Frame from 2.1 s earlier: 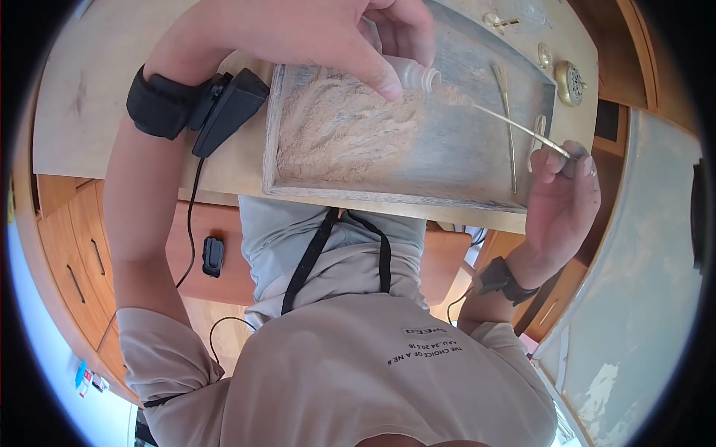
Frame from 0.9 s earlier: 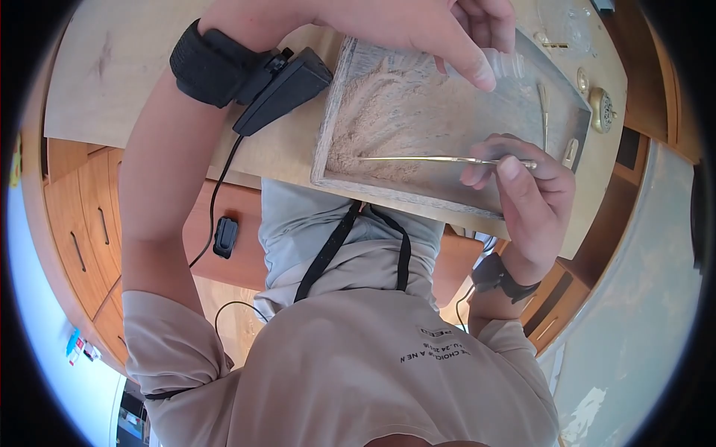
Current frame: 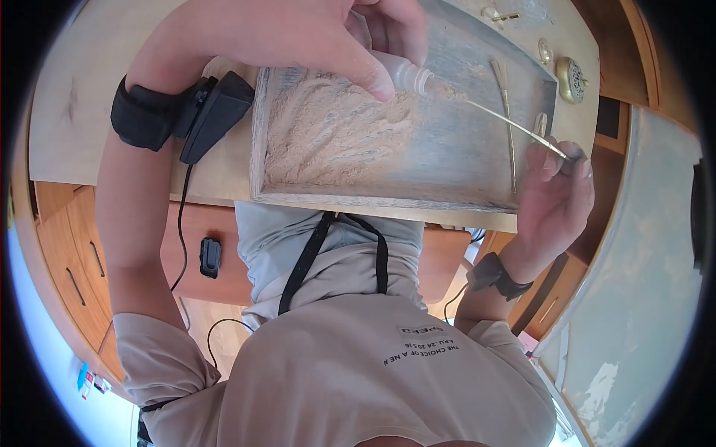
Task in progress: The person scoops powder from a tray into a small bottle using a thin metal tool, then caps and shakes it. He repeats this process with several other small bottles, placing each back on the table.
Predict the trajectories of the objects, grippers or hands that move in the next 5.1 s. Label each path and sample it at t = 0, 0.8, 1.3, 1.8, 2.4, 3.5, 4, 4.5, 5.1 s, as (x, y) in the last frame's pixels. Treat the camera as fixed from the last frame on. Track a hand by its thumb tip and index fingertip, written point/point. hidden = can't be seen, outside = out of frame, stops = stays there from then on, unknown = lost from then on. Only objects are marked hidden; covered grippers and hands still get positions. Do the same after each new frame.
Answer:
small clear bottle: (403, 75) (402, 47) (405, 59) (402, 68) (405, 63) (395, 73) (395, 75) (396, 55) (380, 64)
thin brass spoon: (512, 123) (431, 137) (388, 146) (510, 120) (499, 128) (483, 135) (505, 114) (506, 162) (398, 153)
left hand: (391, 88)/(409, 65) (390, 66)/(395, 44) (392, 66)/(394, 50) (394, 86)/(419, 60) (404, 78)/(415, 70) (383, 88)/(396, 62) (386, 95)/(402, 70) (385, 76)/(390, 49) (367, 65)/(379, 52)
right hand: (590, 169)/(561, 143) (510, 165)/(478, 140) (477, 133)/(437, 129) (585, 157)/(557, 133) (558, 197)/(541, 157) (573, 157)/(539, 140) (585, 161)/(556, 134) (569, 178)/(545, 158) (498, 142)/(457, 136)

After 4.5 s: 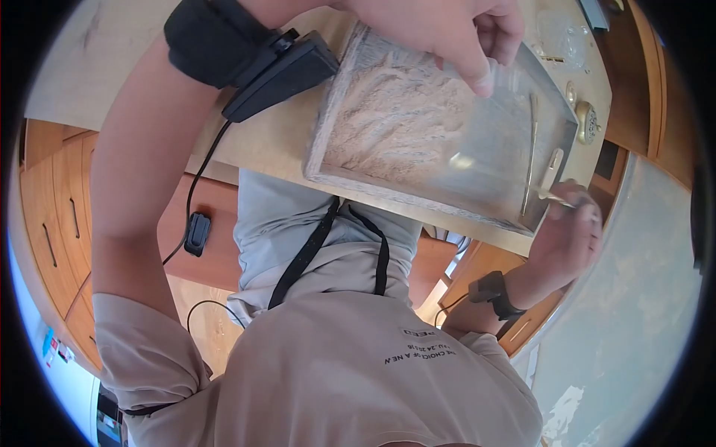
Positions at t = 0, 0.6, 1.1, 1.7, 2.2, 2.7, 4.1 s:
small clear bottle: (499, 77) (491, 82) (488, 93) (498, 76) (496, 79) (487, 95) (515, 56)
thin brass spoon: (535, 188) (452, 161) (541, 149) (561, 171) (436, 163) (541, 161) (509, 142)
left hand: (491, 93)/(488, 68) (489, 80)/(484, 69) (484, 103)/(486, 88) (492, 92)/(487, 69) (489, 78)/(484, 66) (481, 105)/(487, 92) (524, 70)/(515, 57)
right hand: (586, 211)/(568, 190) (543, 170)/(509, 157) (598, 196)/(580, 171) (607, 231)/(598, 197) (522, 171)/(482, 156) (597, 200)/(579, 181) (563, 168)/(537, 146)

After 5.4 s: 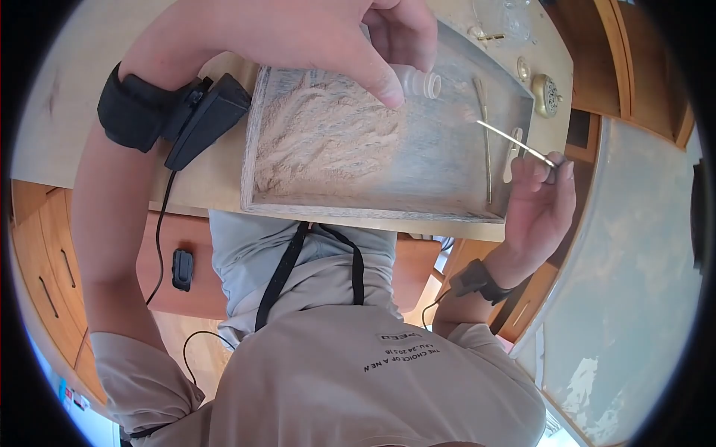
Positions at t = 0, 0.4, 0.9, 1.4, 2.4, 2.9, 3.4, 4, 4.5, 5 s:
small clear bottle: (412, 82) (408, 88) (413, 61) (400, 68) (402, 91) (414, 44) (405, 55) (406, 75) (401, 78) (402, 57)
thin brass spoon: (515, 141) (501, 131) (483, 133) (359, 167) (489, 129) (493, 137) (364, 170) (508, 132) (498, 134) (520, 129)
left hand: (402, 97)/(416, 75) (400, 102)/(414, 76) (415, 76)/(410, 60) (394, 82)/(395, 55) (391, 102)/(408, 80) (419, 66)/(414, 44) (400, 76)/(401, 49) (403, 82)/(408, 72) (400, 95)/(410, 81) (400, 80)/(425, 58)
right hand: (574, 171)/(550, 154) (567, 169)/(546, 147) (557, 172)/(534, 148) (434, 158)/(402, 149) (561, 169)/(534, 146) (562, 185)/(537, 155) (447, 160)/(407, 156) (570, 170)/(548, 145) (564, 194)/(543, 155) (570, 232)/(561, 178)

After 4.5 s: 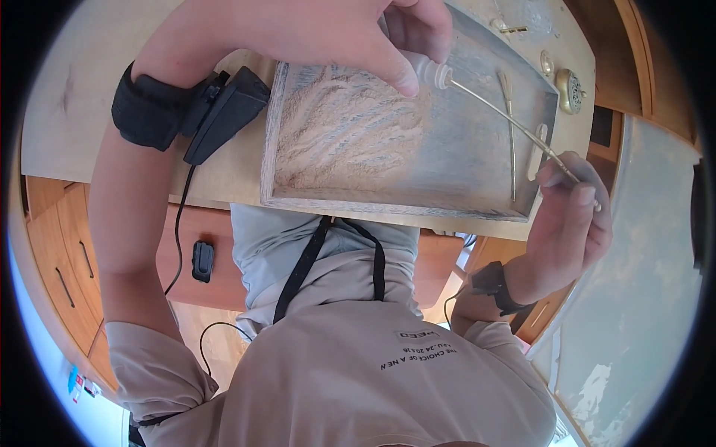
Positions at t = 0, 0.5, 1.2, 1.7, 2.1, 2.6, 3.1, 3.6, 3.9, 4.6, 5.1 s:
small clear bottle: (424, 69) (425, 48) (418, 42) (422, 45) (432, 30) (433, 45) (424, 62) (425, 68) (417, 70) (414, 59) (406, 61)
thin brass spoon: (524, 130) (546, 125) (541, 127) (540, 134) (489, 131) (386, 164) (476, 144) (527, 119) (534, 128) (468, 153) (403, 158)
left hand: (424, 87)/(433, 73) (423, 72)/(448, 49) (415, 60)/(438, 35) (423, 71)/(436, 37) (437, 58)/(436, 30) (424, 63)/(429, 41) (419, 83)/(428, 64) (414, 82)/(432, 65) (409, 89)/(421, 68) (398, 77)/(409, 45) (389, 86)/(404, 43)
right hand: (590, 194)/(569, 153) (595, 235)/(587, 178) (564, 224)/(559, 171) (579, 220)/(571, 167) (562, 162)/(540, 140) (464, 160)/(430, 147) (560, 152)/(526, 139) (596, 171)/(573, 143) (604, 195)/(582, 152) (549, 170)/(520, 155) (493, 152)/(450, 143)

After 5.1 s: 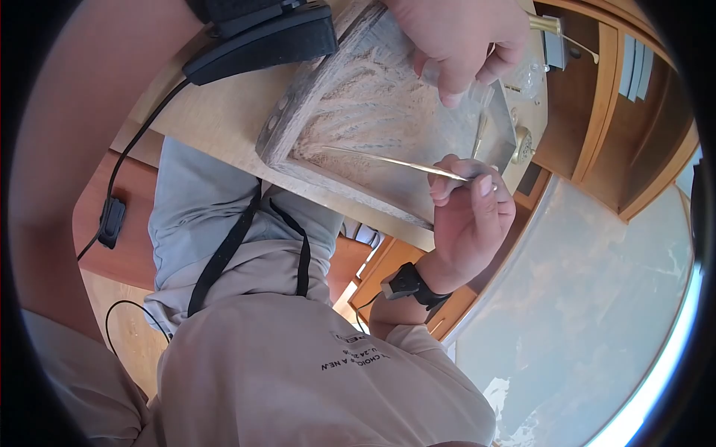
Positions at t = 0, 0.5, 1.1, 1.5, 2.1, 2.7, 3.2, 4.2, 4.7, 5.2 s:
small clear bottle: (469, 89) (469, 102) (472, 106) (473, 98) (475, 88) (480, 90) (490, 84) (479, 94) stops
thin brass spoon: (405, 163) (520, 175) (518, 169) (534, 174) (536, 172) (540, 170) (407, 169) (518, 172) (527, 171) (533, 176)
left hand: (454, 103)/(467, 72) (453, 114)/(467, 88) (471, 107)/(468, 88) (456, 109)/(466, 83) (463, 104)/(476, 80) (460, 100)/(473, 79) (481, 89)/(480, 64) (473, 101)/(479, 87) (465, 108)/(478, 94) (463, 107)/(480, 97)
right hand: (490, 184)/(453, 165) (553, 223)/(542, 203) (552, 227)/(541, 199) (554, 259)/(558, 221) (545, 257)/(550, 219) (556, 255)/(553, 223) (472, 196)/(444, 172) (550, 221)/(541, 198) (551, 227)/(545, 204) (550, 230)/(548, 203)

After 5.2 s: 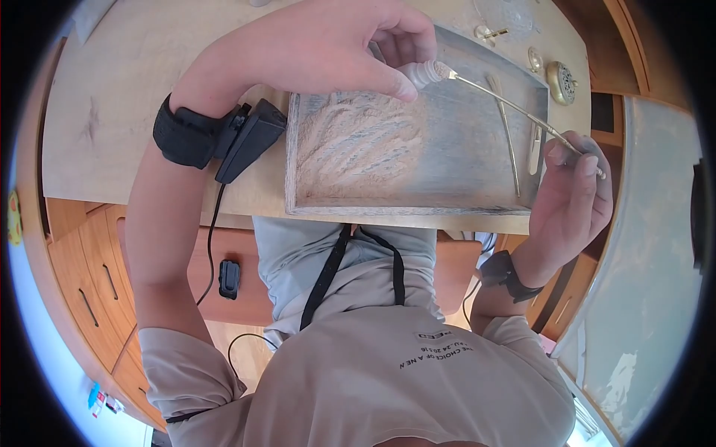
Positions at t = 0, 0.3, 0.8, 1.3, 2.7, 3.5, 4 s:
small clear bottle: (421, 75) (418, 72) (409, 71) (408, 67) (414, 66) (444, 33) (601, 44)
thin brass spoon: (529, 116) (538, 114) (537, 121) (524, 118) (521, 187) (515, 184) (515, 184)
small silver bottle cap: hidden hidden hidden hidden (559, 191) (612, 167) (659, 125)
left hand: (410, 96)/(426, 74) (406, 96)/(423, 70) (403, 94)/(426, 61) (404, 93)/(427, 61) (402, 85)/(429, 58) (425, 59)/(454, 24) (586, 52)/(609, 37)
right hand: (591, 167)/(575, 135) (595, 184)/(581, 144) (584, 188)/(572, 148) (580, 182)/(567, 148) (546, 215)/(551, 206) (600, 171)/(611, 154) (649, 135)/(665, 116)

